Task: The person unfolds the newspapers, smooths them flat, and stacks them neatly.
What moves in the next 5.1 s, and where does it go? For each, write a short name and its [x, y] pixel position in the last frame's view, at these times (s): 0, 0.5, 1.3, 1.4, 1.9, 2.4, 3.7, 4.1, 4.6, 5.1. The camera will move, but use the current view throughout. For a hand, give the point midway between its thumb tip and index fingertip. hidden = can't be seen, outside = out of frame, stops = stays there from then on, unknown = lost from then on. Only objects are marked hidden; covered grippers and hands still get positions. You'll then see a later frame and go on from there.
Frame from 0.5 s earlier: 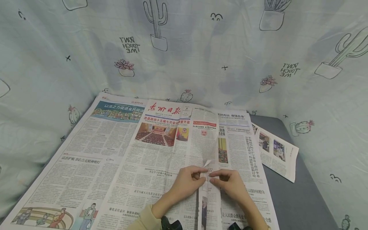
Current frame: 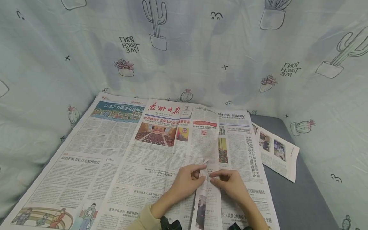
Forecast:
large newspaper with red masthead and red banner: [164, 163] [190, 162] [179, 160] [175, 160] [167, 159] stops
left hand: [204, 173] [176, 162] [89, 151] [82, 152] [69, 152] [69, 151] [132, 163] [138, 168] stops
right hand: [209, 180] [228, 172] [262, 176] [263, 176] [259, 179] [260, 179] [280, 167] [277, 163] [275, 167] [275, 165]

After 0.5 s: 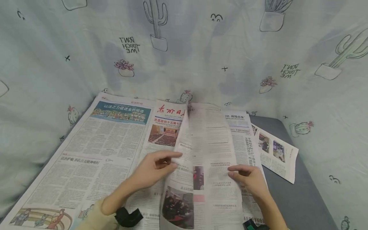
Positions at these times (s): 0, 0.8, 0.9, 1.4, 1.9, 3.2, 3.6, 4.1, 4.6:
large newspaper with red masthead and red banner: [190, 163] [178, 161] [174, 161] [167, 159] stops
left hand: [176, 163] [89, 152] [81, 152] [69, 152] [68, 151] [132, 163] [138, 169] stops
right hand: [228, 173] [261, 176] [262, 177] [258, 180] [260, 179] [280, 168] [276, 163] [274, 168] [274, 166]

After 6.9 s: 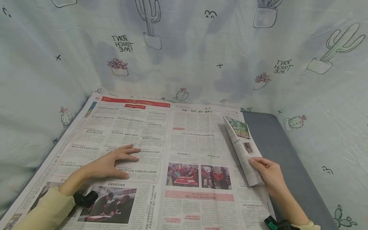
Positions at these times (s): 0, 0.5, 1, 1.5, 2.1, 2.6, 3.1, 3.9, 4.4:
smaller newspaper with colorful photos and black headline: [244, 150] [210, 153] [194, 153] [189, 155] [191, 154] [180, 156] stops
left hand: [131, 170] [131, 170] [131, 169] [151, 162] [191, 171] [194, 174] [193, 178] [190, 180] [189, 180]
right hand: [249, 160] [209, 164] [180, 164] [196, 162] [211, 162] [199, 172] [195, 172] [194, 176] [194, 176]

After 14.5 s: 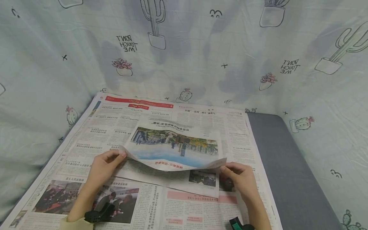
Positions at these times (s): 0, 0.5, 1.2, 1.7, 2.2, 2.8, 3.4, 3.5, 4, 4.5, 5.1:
smaller newspaper with colorful photos and black headline: [174, 151] [178, 153] [178, 152] [178, 153] [178, 157] [177, 152] [178, 145] [178, 145] [176, 147] [173, 155] [173, 155]
left hand: [123, 156] [126, 157] [126, 157] [124, 157] [120, 155] [119, 123] [135, 125] [135, 125] [134, 134] [132, 137] [189, 166]
right hand: [219, 168] [225, 165] [225, 164] [226, 165] [234, 165] [240, 134] [223, 121] [221, 124] [217, 146] [216, 162] [221, 160]

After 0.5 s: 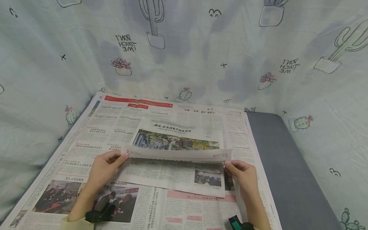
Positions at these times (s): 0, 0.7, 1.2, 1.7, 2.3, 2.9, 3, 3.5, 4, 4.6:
smaller newspaper with colorful photos and black headline: [178, 153] [177, 152] [177, 153] [177, 157] [176, 152] [177, 144] [177, 144] [176, 147] [173, 154] [172, 155]
left hand: [125, 157] [125, 157] [123, 157] [120, 155] [118, 123] [134, 125] [135, 125] [134, 134] [131, 137] [188, 165]
right hand: [224, 164] [224, 164] [226, 164] [233, 164] [239, 133] [223, 121] [221, 124] [217, 145] [215, 161] [221, 159]

